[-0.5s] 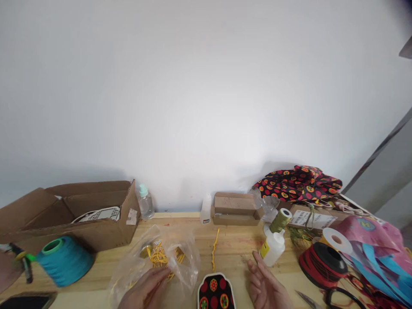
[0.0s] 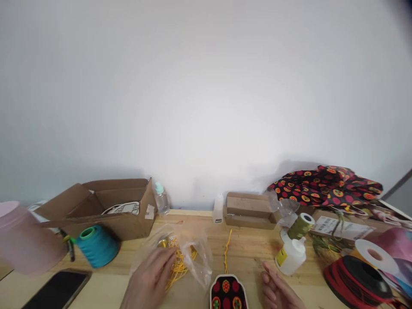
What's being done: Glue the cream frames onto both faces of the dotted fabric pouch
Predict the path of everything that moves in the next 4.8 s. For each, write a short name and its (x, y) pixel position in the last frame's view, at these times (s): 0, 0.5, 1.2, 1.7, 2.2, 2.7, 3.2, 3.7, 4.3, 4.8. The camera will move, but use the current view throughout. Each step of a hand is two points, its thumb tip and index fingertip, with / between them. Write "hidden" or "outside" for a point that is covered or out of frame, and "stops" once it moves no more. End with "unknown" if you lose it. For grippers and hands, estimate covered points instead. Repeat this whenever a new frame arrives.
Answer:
white glue bottle with yellow label: (291, 256) (291, 256) (291, 256) (291, 256) (291, 256) (291, 256) (291, 256) (291, 256) (290, 253) (269, 276)
clear plastic bag of yellow cords and trinkets: (174, 259) (175, 258) (173, 261) (174, 258) (175, 269) (177, 257) hidden hidden (170, 257) (170, 257)
left hand: (173, 260)/(178, 251) (174, 256)/(179, 254) (181, 255)/(186, 259) (185, 259)/(189, 262) (221, 304)/(232, 297) (171, 240)/(181, 239) unknown
right hand: (270, 273)/(262, 263) (269, 274)/(264, 266) (269, 276)/(265, 265) (268, 276)/(265, 267) outside outside/(215, 296) outside/(232, 296) (308, 284)/(311, 272) (281, 255)/(287, 243) (274, 276)/(269, 251)

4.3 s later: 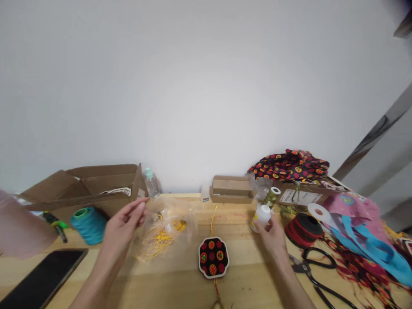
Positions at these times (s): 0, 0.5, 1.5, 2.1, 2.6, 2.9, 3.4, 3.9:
white glue bottle with yellow label: (261, 218) (243, 230) (240, 218) (225, 221) (229, 224) (229, 225) (227, 227) (231, 225)
left hand: (147, 205)/(148, 199) (221, 268)/(229, 266) (201, 252)/(206, 257) (201, 254)/(208, 244) (201, 255)/(209, 244) (200, 255)/(209, 245) (201, 256)/(209, 245) (200, 252)/(209, 244)
right hand: (254, 218)/(259, 210) (245, 226)/(243, 212) (245, 216)/(240, 213) (214, 231)/(222, 218) (216, 231)/(225, 223) (216, 233)/(225, 224) (214, 233)/(223, 226) (217, 232)/(227, 224)

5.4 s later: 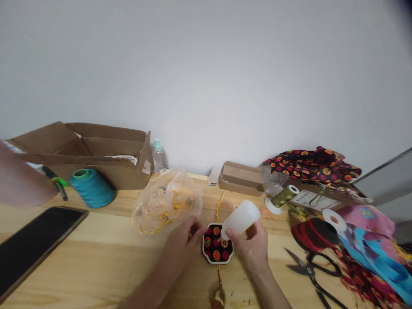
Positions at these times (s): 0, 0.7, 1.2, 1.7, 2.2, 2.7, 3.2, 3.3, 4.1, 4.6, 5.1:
white glue bottle with yellow label: (240, 220) (237, 218) (236, 217) (236, 217) (236, 217) (237, 216) (237, 217) (236, 217) (236, 217) (236, 216) (258, 206)
left hand: (205, 226)/(203, 235) (205, 227)/(205, 239) (204, 226)/(201, 243) (204, 226)/(203, 241) (204, 226)/(204, 240) (204, 226)/(204, 241) (207, 228)/(210, 236) (209, 233)/(214, 238) (213, 239)/(214, 249) (213, 240)/(214, 250) (211, 236)/(212, 242)
right hand: (226, 228)/(234, 218) (222, 224)/(231, 216) (221, 225)/(229, 217) (221, 223)/(229, 217) (221, 224)/(228, 215) (222, 222)/(230, 215) (222, 222)/(229, 214) (222, 222)/(229, 215) (222, 223)/(230, 215) (223, 223)/(231, 216) (264, 203)/(255, 199)

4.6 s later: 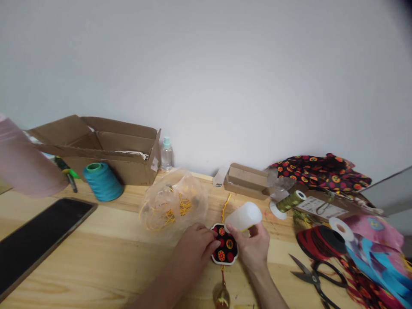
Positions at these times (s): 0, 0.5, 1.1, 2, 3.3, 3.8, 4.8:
white glue bottle with yellow label: (243, 218) (264, 209) (263, 208) (261, 205) (259, 206) (257, 207) (255, 207)
left hand: (219, 240)/(220, 250) (217, 237)/(218, 243) (215, 231)/(219, 229) (228, 231)/(226, 232) (211, 249)/(216, 238) (176, 213)/(185, 207) (166, 207)/(169, 214)
right hand: (229, 224)/(237, 218) (272, 207)/(262, 202) (266, 202)/(262, 201) (262, 200)/(259, 199) (263, 202)/(258, 202) (262, 204)/(255, 199) (259, 203)/(251, 199)

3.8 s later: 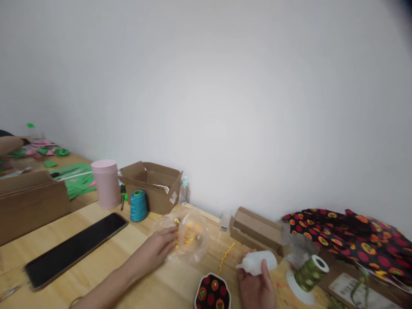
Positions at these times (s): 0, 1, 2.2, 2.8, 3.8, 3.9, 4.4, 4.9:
white glue bottle with yellow label: (259, 263) (257, 263) (243, 275) (239, 275) (231, 281) (231, 282) (229, 282) (226, 284)
left hand: (177, 243)/(186, 240) (173, 236)/(173, 245) (153, 211)/(156, 206) (202, 279)/(205, 279) (205, 300)/(207, 304) (205, 295)/(207, 302) (203, 290)/(205, 295) (203, 308)/outside
right hand: (263, 260)/(258, 253) (262, 259)/(255, 253) (230, 279)/(240, 271) (223, 279)/(234, 270) (214, 288)/(226, 282) (214, 288)/(225, 282) (213, 290)/(222, 284) (210, 294)/(218, 286)

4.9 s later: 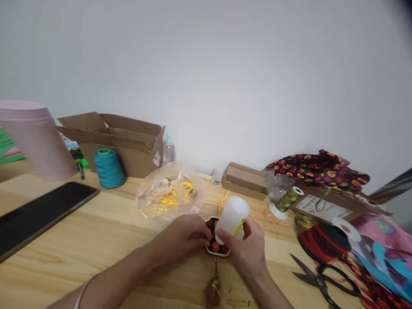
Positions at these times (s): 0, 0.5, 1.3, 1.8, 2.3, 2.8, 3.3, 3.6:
white glue bottle with yellow label: (232, 219) (232, 219) (255, 207) (255, 207) (256, 207) stops
left hand: (211, 242)/(215, 244) (210, 246)/(214, 249) (219, 246)/(221, 250) (218, 244)/(223, 243) (212, 251)/(223, 250) (209, 239)/(218, 232) (164, 186)/(164, 193) (166, 205)/(170, 188)
right hand: (218, 229)/(224, 222) (218, 231)/(224, 222) (250, 205)/(251, 206) (251, 205)/(252, 205) (253, 204)/(253, 204) (263, 202)/(258, 202) (266, 202)/(258, 197) (264, 202)/(257, 196)

